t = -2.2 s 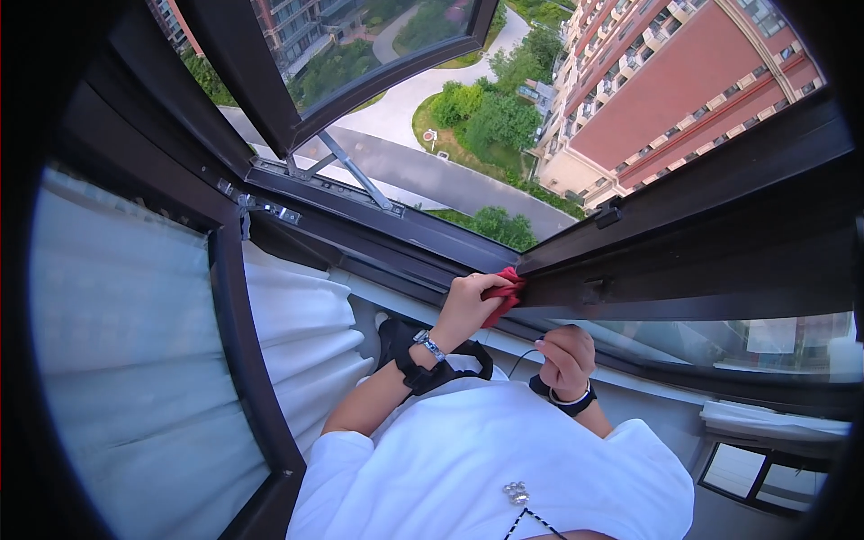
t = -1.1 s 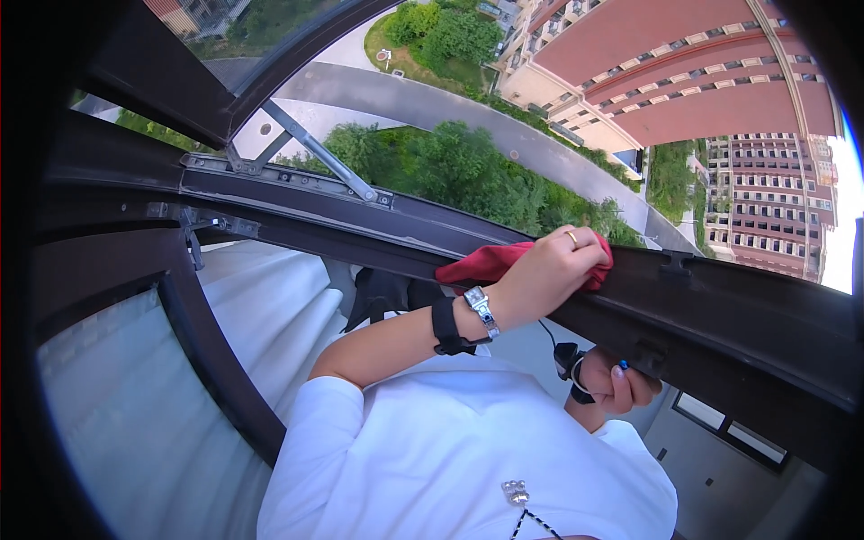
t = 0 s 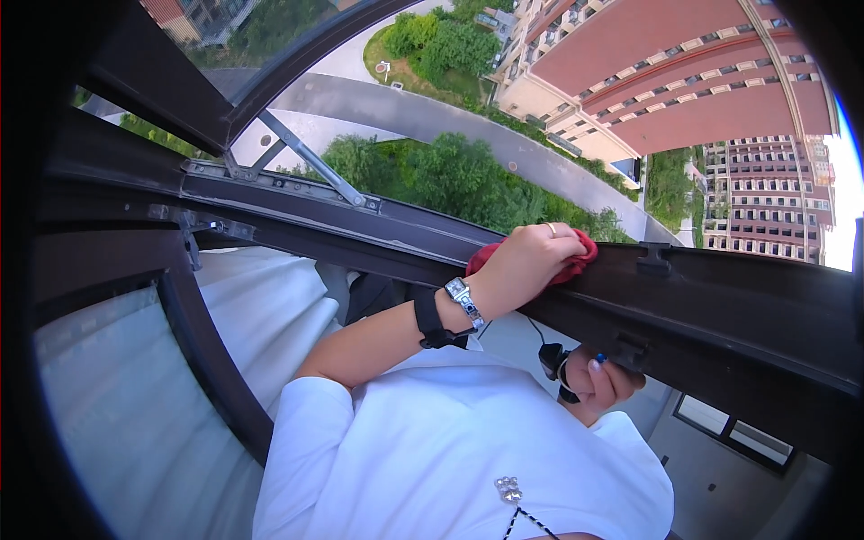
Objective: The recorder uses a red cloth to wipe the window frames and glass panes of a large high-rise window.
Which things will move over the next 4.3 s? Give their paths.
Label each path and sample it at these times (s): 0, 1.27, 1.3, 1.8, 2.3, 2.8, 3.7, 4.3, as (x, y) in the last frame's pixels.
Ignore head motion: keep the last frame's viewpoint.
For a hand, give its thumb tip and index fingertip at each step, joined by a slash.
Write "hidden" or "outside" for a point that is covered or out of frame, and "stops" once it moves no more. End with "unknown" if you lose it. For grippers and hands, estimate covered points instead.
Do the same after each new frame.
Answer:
red cloth: (567, 259) (488, 268) (491, 269) (506, 271) (494, 278) (508, 261) (533, 244) (462, 258)
left hand: (571, 262)/(583, 253) (488, 248)/(495, 237) (493, 249)/(499, 238) (521, 243)/(531, 238) (522, 249)/(530, 237) (611, 297)/(632, 283) (510, 258)/(531, 254) (434, 230)/(440, 217)
right hand: (591, 385)/(592, 363) (582, 360)/(575, 359) (582, 359)/(575, 357) (582, 388)/(576, 361) (587, 381)/(579, 363) (581, 359)/(574, 364) (576, 350)/(569, 361) outside/(633, 520)

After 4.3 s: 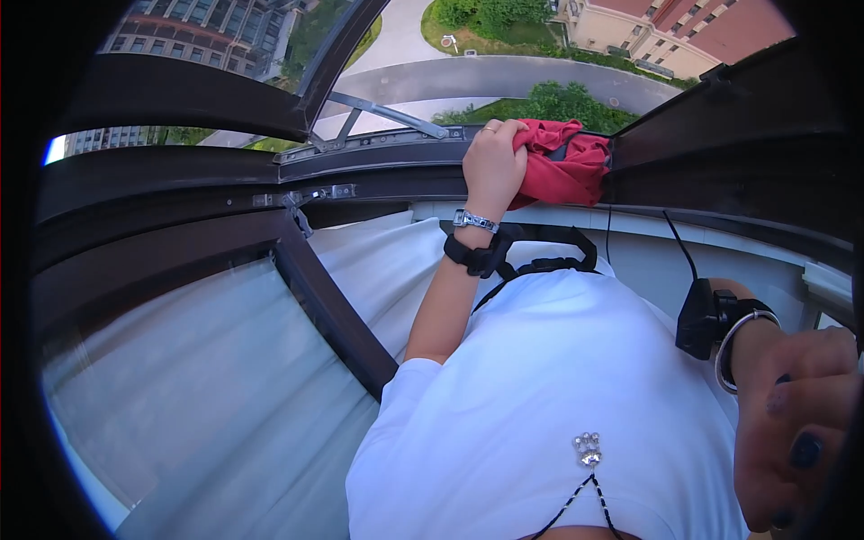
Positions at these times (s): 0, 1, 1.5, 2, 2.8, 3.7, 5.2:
red cloth: (558, 165) (478, 136) (298, 148) (301, 163) (483, 136) (520, 152) (518, 146)
left hand: (522, 144)/(523, 130) (384, 131)/(354, 119) (379, 135)/(326, 151) (392, 136)/(358, 129) (398, 113)/(395, 105) (399, 144)/(399, 135) (394, 139)/(395, 131)
right hand: (751, 478)/(760, 440) (489, 156)/(481, 107) (309, 142)/(279, 131) (309, 158)/(306, 160) (505, 147)/(499, 124) (552, 177)/(559, 152) (550, 177)/(553, 150)

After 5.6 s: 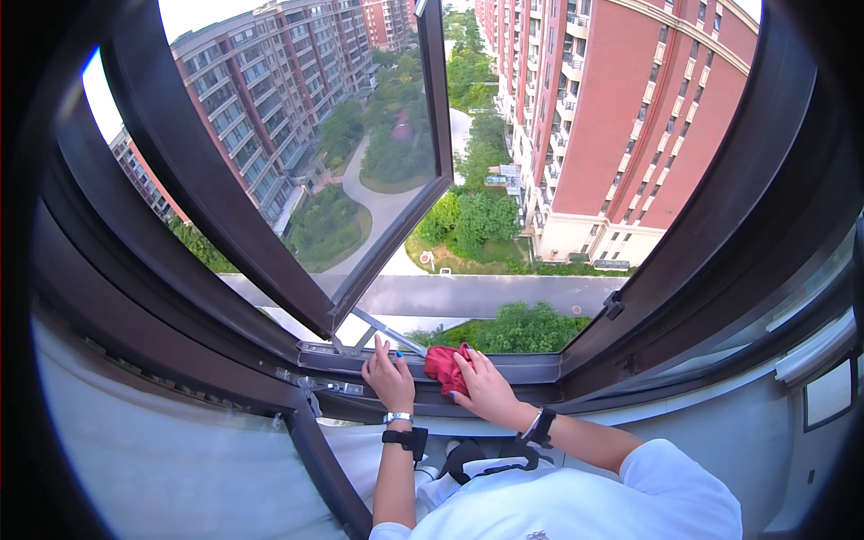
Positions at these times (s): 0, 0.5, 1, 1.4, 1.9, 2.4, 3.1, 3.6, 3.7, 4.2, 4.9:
red cloth: (445, 369) (452, 369) (510, 367) (434, 365) (416, 359) (420, 356) (438, 357) (437, 357) (437, 356) (435, 358) (466, 359)
left hand: (397, 354)/(376, 335) (393, 348)/(378, 332) (396, 351)/(393, 342) (387, 357)/(379, 336) (377, 361)/(354, 343) (371, 363)/(359, 351) stops
right hand: (456, 391)/(460, 359) (464, 381)/(455, 364) (515, 378)/(512, 362) (444, 366)/(438, 360) (427, 376)/(423, 368) (424, 374)/(425, 367) (412, 371)/(415, 362) (410, 371)/(414, 363) (410, 370)/(414, 362) (403, 371)/(408, 361) (435, 369)/(437, 362)

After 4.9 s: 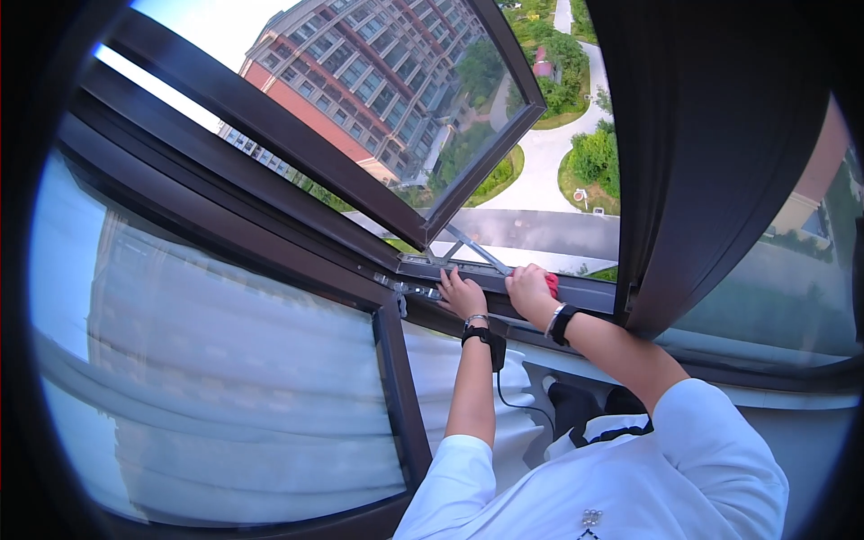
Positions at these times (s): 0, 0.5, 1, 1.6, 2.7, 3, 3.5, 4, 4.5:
red cloth: (549, 283) (476, 238) (443, 230) (457, 247) (484, 258) (407, 252) (425, 265) (447, 274) (448, 271)
left hand: (462, 280)/(454, 268) (471, 283)/(446, 267) (480, 284)/(453, 272) (476, 282)/(448, 267) (474, 281)/(450, 269) (481, 278)/(457, 269) (490, 270)/(462, 263) (482, 280)/(466, 270) (481, 277)/(472, 269)
right hand: (517, 289)/(521, 282) (473, 239)/(481, 227) (454, 238)/(452, 234) (474, 250)/(470, 244) (481, 247)/(483, 241) (411, 244)/(408, 238) (426, 261)/(428, 256) (440, 269)/(448, 262) (441, 261)/(447, 260)

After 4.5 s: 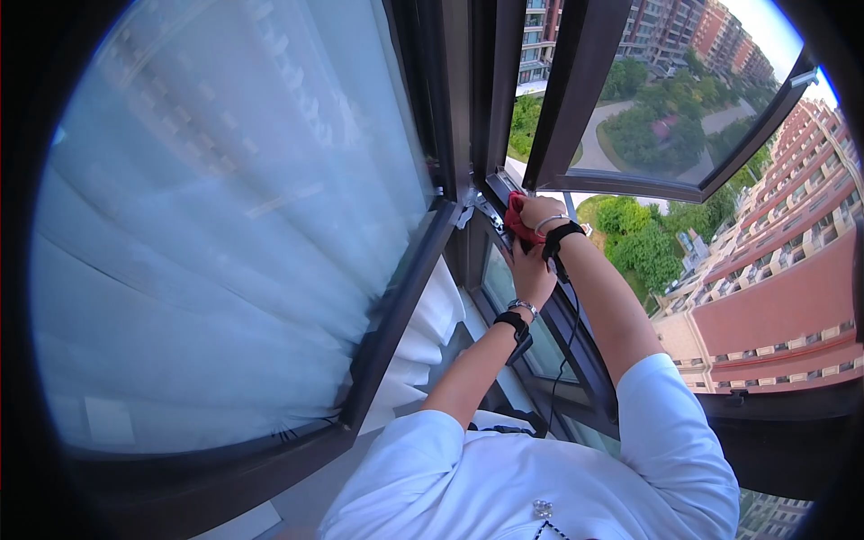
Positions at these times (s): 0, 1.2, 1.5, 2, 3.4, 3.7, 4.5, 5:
red cloth: (518, 220) (549, 263) (553, 272) (570, 305) (623, 419) (629, 409) (646, 354) (657, 275)
dark-framed window sash with silver handle: (678, 88) (678, 88) (678, 88) (678, 88) outside outside outside outside
left hand: (547, 259)/(546, 245) (558, 321)/(568, 306) (546, 390)/(568, 377) (525, 391)/(543, 375) (792, 89)/(783, 67) (798, 78)/(785, 66) unknown
right hand: (523, 207)/(524, 210) (559, 266)/(561, 260) (563, 291)/(566, 278) (577, 316)/(575, 313) (622, 423)/(621, 430) (623, 413)/(619, 415) (639, 369)/(641, 364) (652, 283)/(668, 278)

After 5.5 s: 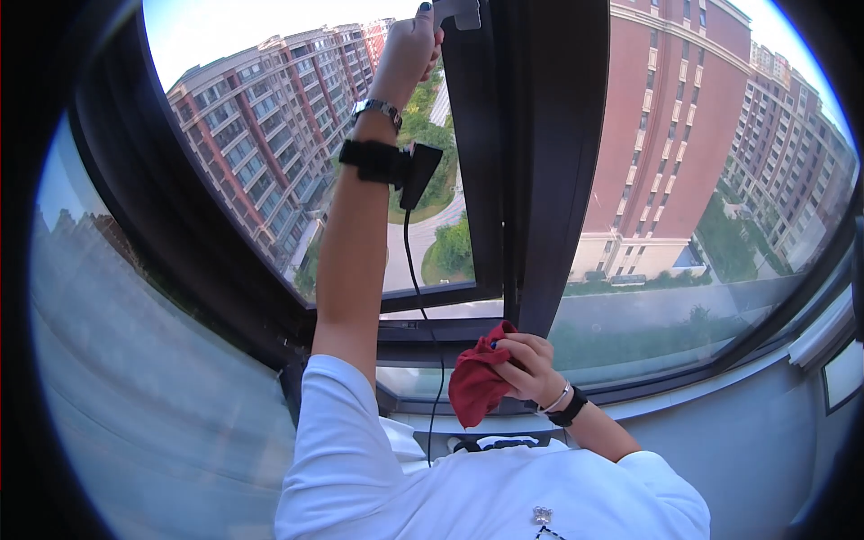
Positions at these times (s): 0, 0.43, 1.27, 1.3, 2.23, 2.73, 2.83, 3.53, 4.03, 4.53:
red cloth: (481, 377) (492, 356) (543, 357) (542, 356) (512, 420) (534, 390) (528, 393) (547, 392) (545, 365) (503, 319)
dark-framed window sash with silver handle: (297, 135) (327, 137) (331, 135) (331, 137) (372, 173) (364, 175) (362, 175) (351, 178) (352, 144) (352, 144)
left hand: (419, 4)/(433, 43) (448, 2)/(464, 41) outside/(468, 45) outside/(466, 46) outside/(530, 26) unknown
right hand: (482, 382)/(489, 366) (494, 360)/(504, 335) (539, 358)/(555, 337) (538, 358)/(554, 336) (509, 420)/(527, 398) (535, 388)/(550, 370) (531, 387)/(547, 368) (546, 393)/(565, 375) (534, 371)/(557, 350) (483, 350)/(504, 315)

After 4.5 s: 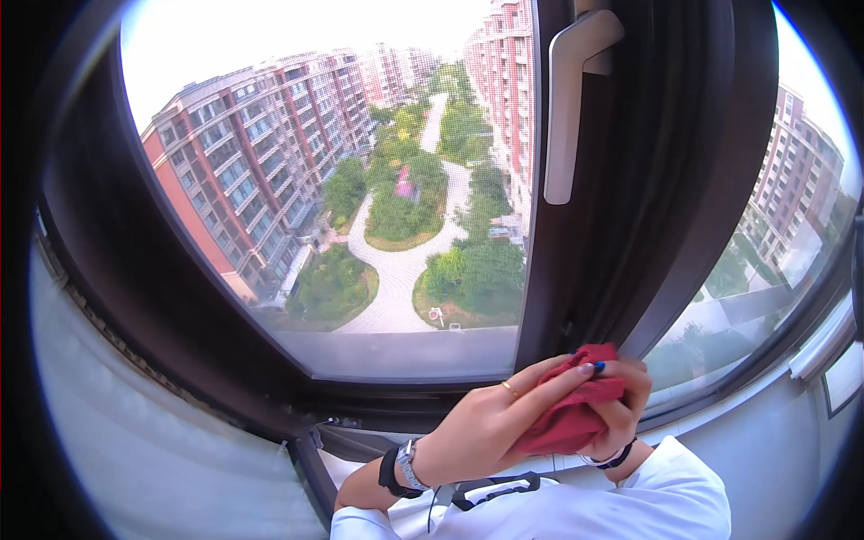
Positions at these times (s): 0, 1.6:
red cloth: (570, 402) outside

